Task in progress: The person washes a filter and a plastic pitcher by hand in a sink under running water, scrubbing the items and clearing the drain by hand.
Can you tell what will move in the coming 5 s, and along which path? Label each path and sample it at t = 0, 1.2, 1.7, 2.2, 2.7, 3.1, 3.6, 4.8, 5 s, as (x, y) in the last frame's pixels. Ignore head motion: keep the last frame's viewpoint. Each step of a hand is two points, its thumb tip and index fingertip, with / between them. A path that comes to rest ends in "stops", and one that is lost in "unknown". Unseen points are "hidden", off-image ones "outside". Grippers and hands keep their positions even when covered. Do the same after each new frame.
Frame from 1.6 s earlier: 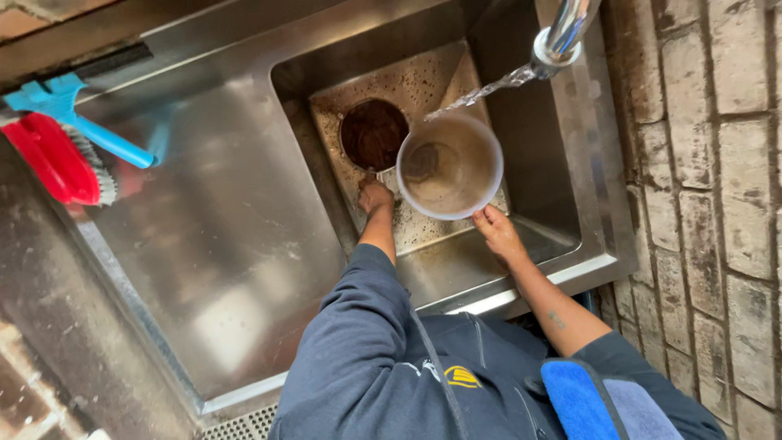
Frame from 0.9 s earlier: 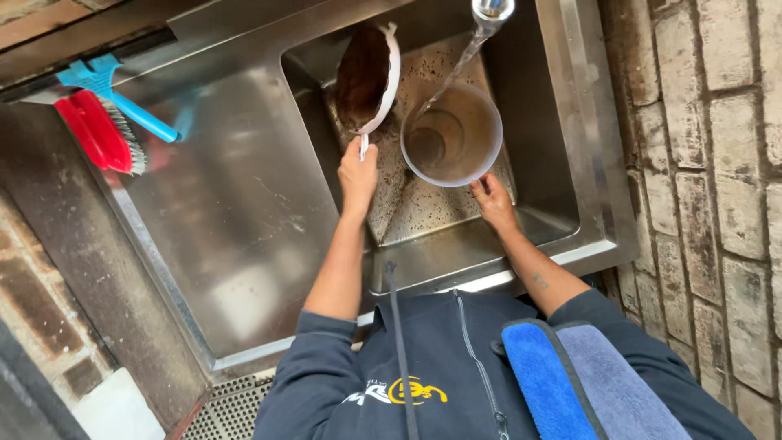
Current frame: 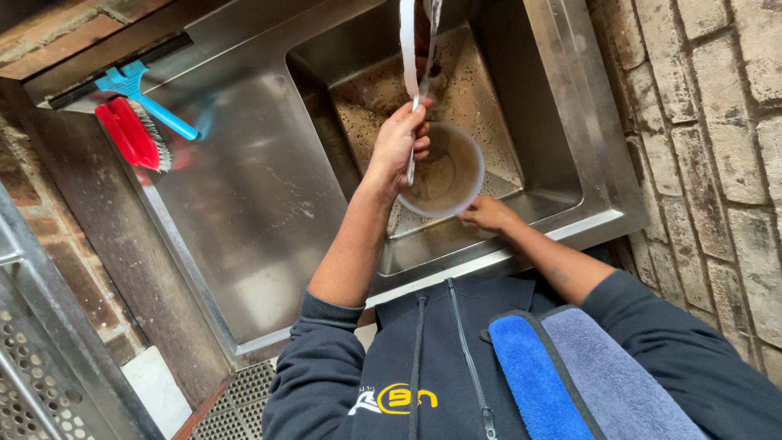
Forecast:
brown cloth filter with white rim and handle: (418, 37) (420, 62) (430, 71) (422, 67) (410, 63) (420, 78) (420, 86) (428, 71) (433, 62)
left hand: (421, 108)/(431, 103) (386, 68)/(384, 75) (398, 54)/(402, 56) (382, 69)/(396, 59) (399, 61)/(407, 50) (404, 59)/(420, 61) (420, 59)/(427, 66) (436, 94)/(431, 68) (450, 102)/(434, 77)
right hand: (459, 215)/(462, 213) (444, 69)/(428, 63) (428, 90)/(423, 82) (424, 63)/(416, 63) (403, 59)/(411, 46) (436, 59)/(440, 67) (442, 68)/(430, 72) (440, 63)/(420, 61) (435, 62)/(416, 58)

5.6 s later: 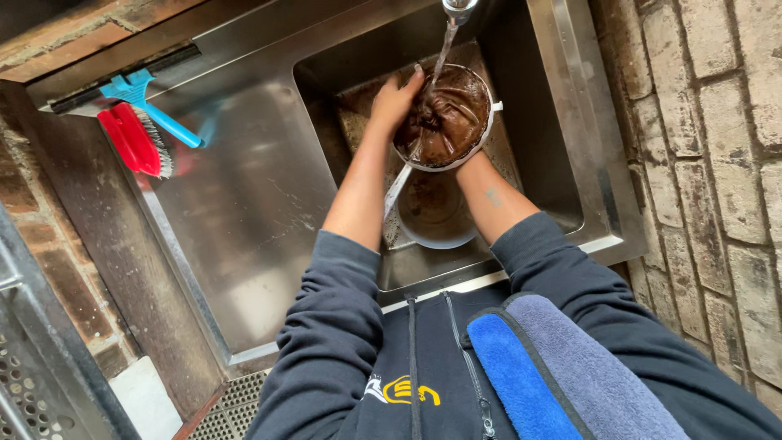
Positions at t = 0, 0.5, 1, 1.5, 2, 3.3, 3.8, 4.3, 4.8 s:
brown cloth filter with white rim and handle: (444, 116) (438, 132) (416, 132) (415, 145) (460, 93) (407, 107) (423, 77) (424, 59) (414, 91)
left hand: (418, 75)/(396, 65) (408, 93)/(405, 94) (378, 97)/(379, 99) (385, 106)/(383, 104) (424, 66)/(435, 63) (424, 83)/(443, 74) (422, 99)/(426, 87) (426, 84)/(428, 79) (377, 106)/(392, 91)
right hand: (425, 107)/(416, 98) (446, 106)/(433, 108) (445, 74)/(438, 90) (414, 104)/(421, 97) (431, 82)/(436, 52) (419, 98)/(421, 62) (435, 85)/(436, 74) (430, 94)/(426, 88) (431, 95)/(428, 85)

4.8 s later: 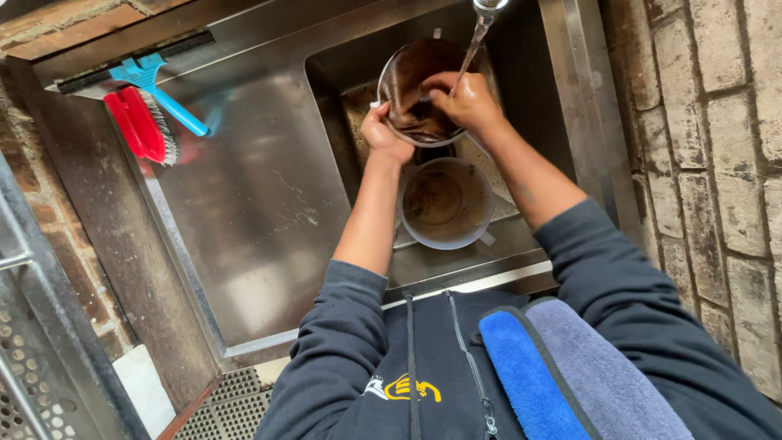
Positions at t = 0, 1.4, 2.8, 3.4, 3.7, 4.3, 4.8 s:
brown cloth filter with white rim and handle: (424, 92) (461, 76) (448, 78) (465, 92) (465, 107) (469, 127) (469, 153)
left hand: (386, 105)/(402, 91) (438, 75)/(432, 69) (436, 70)/(453, 66) (438, 88)/(463, 99) (432, 92)/(463, 103) (469, 114)/(478, 120) (469, 123)/(478, 129)
right hand: (441, 96)/(438, 87) (492, 150)/(476, 150) (478, 158)/(486, 132) (518, 141)/(524, 118) (545, 100)/(537, 88) (547, 59)/(548, 47) (481, 116)/(480, 100)

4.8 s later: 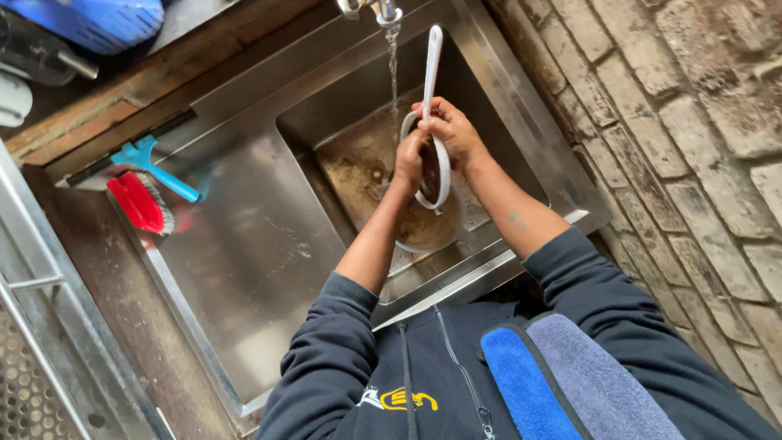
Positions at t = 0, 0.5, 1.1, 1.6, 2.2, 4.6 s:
brown cloth filter with white rim and handle: (428, 159) (417, 120) (411, 131) (410, 124) (445, 126) outside
left hand: (421, 137)/(431, 141) (416, 124)/(402, 107) (390, 121)/(403, 116) (381, 125)/(400, 114) (411, 150)/(419, 134) (398, 171)/(401, 166)
right hand: (425, 122)/(422, 111) (443, 153)/(444, 152) (446, 162)/(449, 164) (449, 151)/(451, 147) (460, 145)/(461, 126) (554, 33)/outside

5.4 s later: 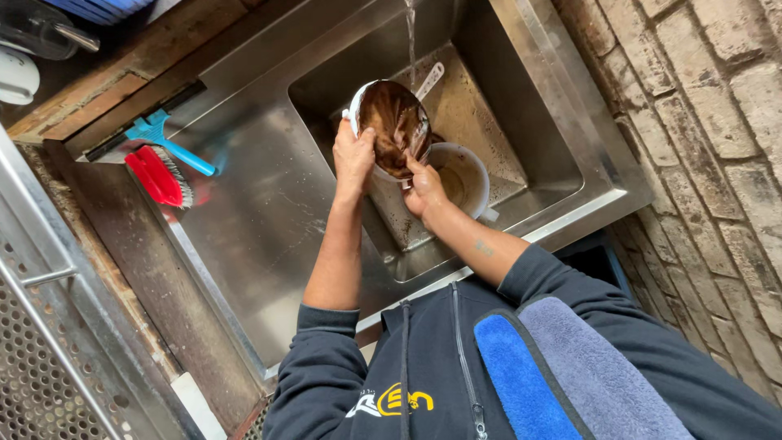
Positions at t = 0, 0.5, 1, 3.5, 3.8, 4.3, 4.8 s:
brown cloth filter with white rim and handle: (391, 127) (381, 150) (406, 120) hidden hidden hidden hidden
translucent plastic pitcher: (456, 181) (456, 181) (456, 181) (444, 189) (437, 174) (409, 144) (406, 150)
left hand: (369, 129)/(357, 116) (356, 149)/(350, 137) (380, 123)/(375, 113) (407, 167)/(389, 154) (396, 182)/(395, 180) (364, 156)/(371, 163) (365, 158)/(369, 166)
right hand: (408, 152)/(399, 148) (401, 170)/(393, 168) (428, 139)/(421, 137) (579, 37)/(590, 31) (466, 198)/(478, 180) (453, 143)/(458, 130) (448, 149)/(452, 136)

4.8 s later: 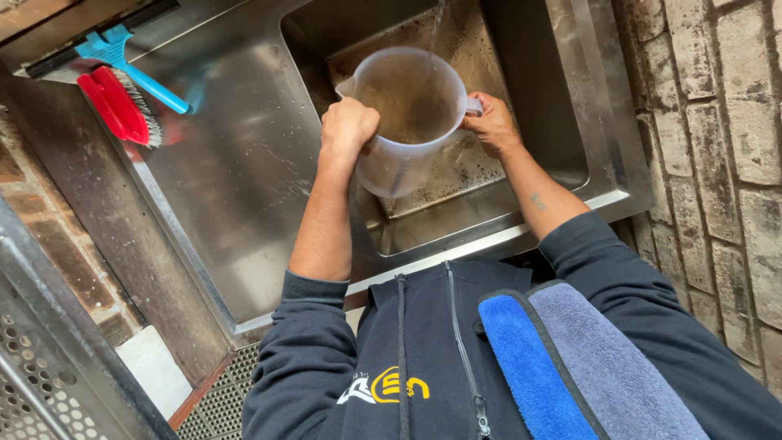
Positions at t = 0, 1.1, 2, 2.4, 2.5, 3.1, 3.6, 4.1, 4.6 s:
translucent plastic pitcher: (408, 116) (471, 94) outside (430, 23) (430, 39) (431, 78) (442, 129) (456, 145) (428, 124)
left hand: (362, 118)/(364, 127) (430, 48)/(421, 54) outside/(468, 14) (457, 59)/(456, 78) (466, 20)/(476, 33) (413, 38)/(408, 29) (386, 81)/(380, 69) (386, 96)/(393, 101) (380, 55)/(377, 61)
right hand: (453, 118)/(460, 105) (481, 141)/(501, 140) (446, 53)/(453, 52) (434, 85)/(441, 79) (428, 101)/(439, 97) (458, 97)/(469, 93) (459, 48)/(458, 59) (457, 50)/(456, 40) (470, 24)/(467, 42)

